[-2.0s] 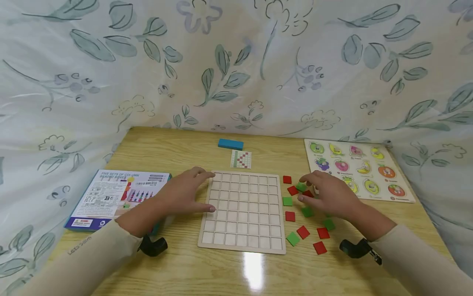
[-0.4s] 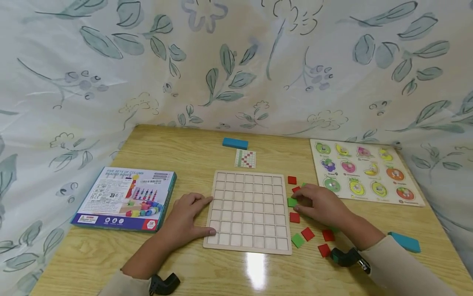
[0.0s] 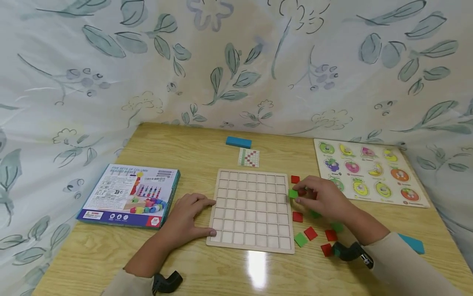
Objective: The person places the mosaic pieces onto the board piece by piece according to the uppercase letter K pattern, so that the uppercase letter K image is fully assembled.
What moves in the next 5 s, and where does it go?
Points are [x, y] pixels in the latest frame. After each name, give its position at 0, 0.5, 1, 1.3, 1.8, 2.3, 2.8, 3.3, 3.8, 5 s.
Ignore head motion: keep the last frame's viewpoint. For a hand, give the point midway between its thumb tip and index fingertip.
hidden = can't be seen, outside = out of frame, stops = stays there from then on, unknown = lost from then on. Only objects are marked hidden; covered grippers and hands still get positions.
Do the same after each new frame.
green square mosaic tile: [293, 194] [282, 185] [267, 178] [256, 176] [239, 172] [234, 176] stops
right hand: [296, 197] [285, 187] [269, 181] [259, 178] [241, 174] [235, 176] [236, 177] [236, 174] [245, 173] [293, 177]

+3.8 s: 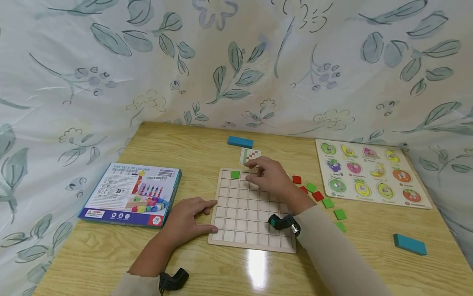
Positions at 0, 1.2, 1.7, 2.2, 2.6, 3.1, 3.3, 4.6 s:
green square mosaic tile: [310, 187] [310, 187] [310, 187] [310, 186] [310, 186] [311, 186] [311, 184] [276, 181]
right hand: [247, 172] [295, 177] [313, 184] [313, 187] [312, 187] [312, 186] [312, 184] [275, 182]

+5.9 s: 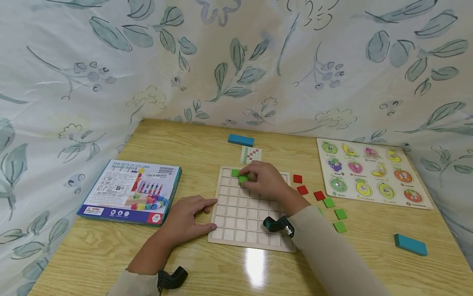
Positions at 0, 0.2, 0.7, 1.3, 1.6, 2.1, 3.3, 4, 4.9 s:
right hand: [241, 180] [237, 181] [234, 181] [233, 182] [233, 182] [233, 182] [239, 180] [260, 181] [292, 189]

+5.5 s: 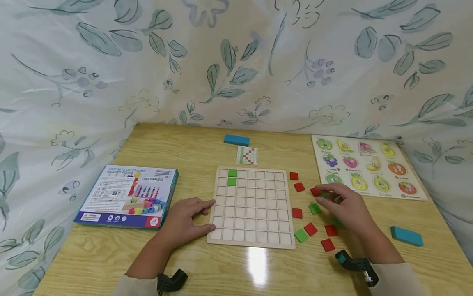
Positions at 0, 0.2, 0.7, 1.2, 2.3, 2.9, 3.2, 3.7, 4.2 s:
green square mosaic tile: [337, 209] [337, 209] [337, 209] [337, 208] [337, 206] [338, 205] [338, 204] [325, 198] [303, 190]
right hand: [318, 194] [328, 196] [340, 204] [341, 207] [341, 206] [341, 205] [340, 205] [327, 198] [305, 191]

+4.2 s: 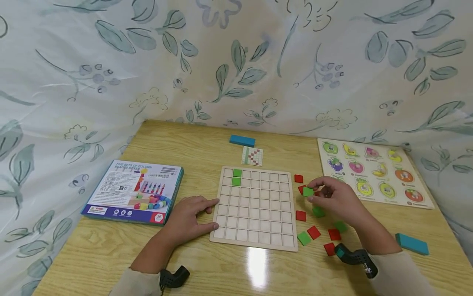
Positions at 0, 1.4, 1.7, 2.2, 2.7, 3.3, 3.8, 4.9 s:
green square mosaic tile: [308, 192] [251, 189] [245, 189] [237, 189] stops
right hand: [310, 193] [252, 191] [245, 190] [237, 191] [237, 193] [236, 193] [237, 193] [266, 197]

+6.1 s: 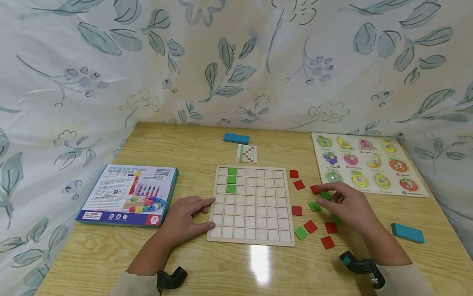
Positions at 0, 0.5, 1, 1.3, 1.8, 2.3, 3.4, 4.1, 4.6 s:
green square mosaic tile: [325, 196] [326, 197] [330, 201] [330, 200] [330, 201] [326, 201] [322, 200] [301, 195] [282, 191]
right hand: [319, 194] [327, 198] [331, 201] [332, 202] [333, 203] [332, 202] [325, 201] [303, 197] [284, 194]

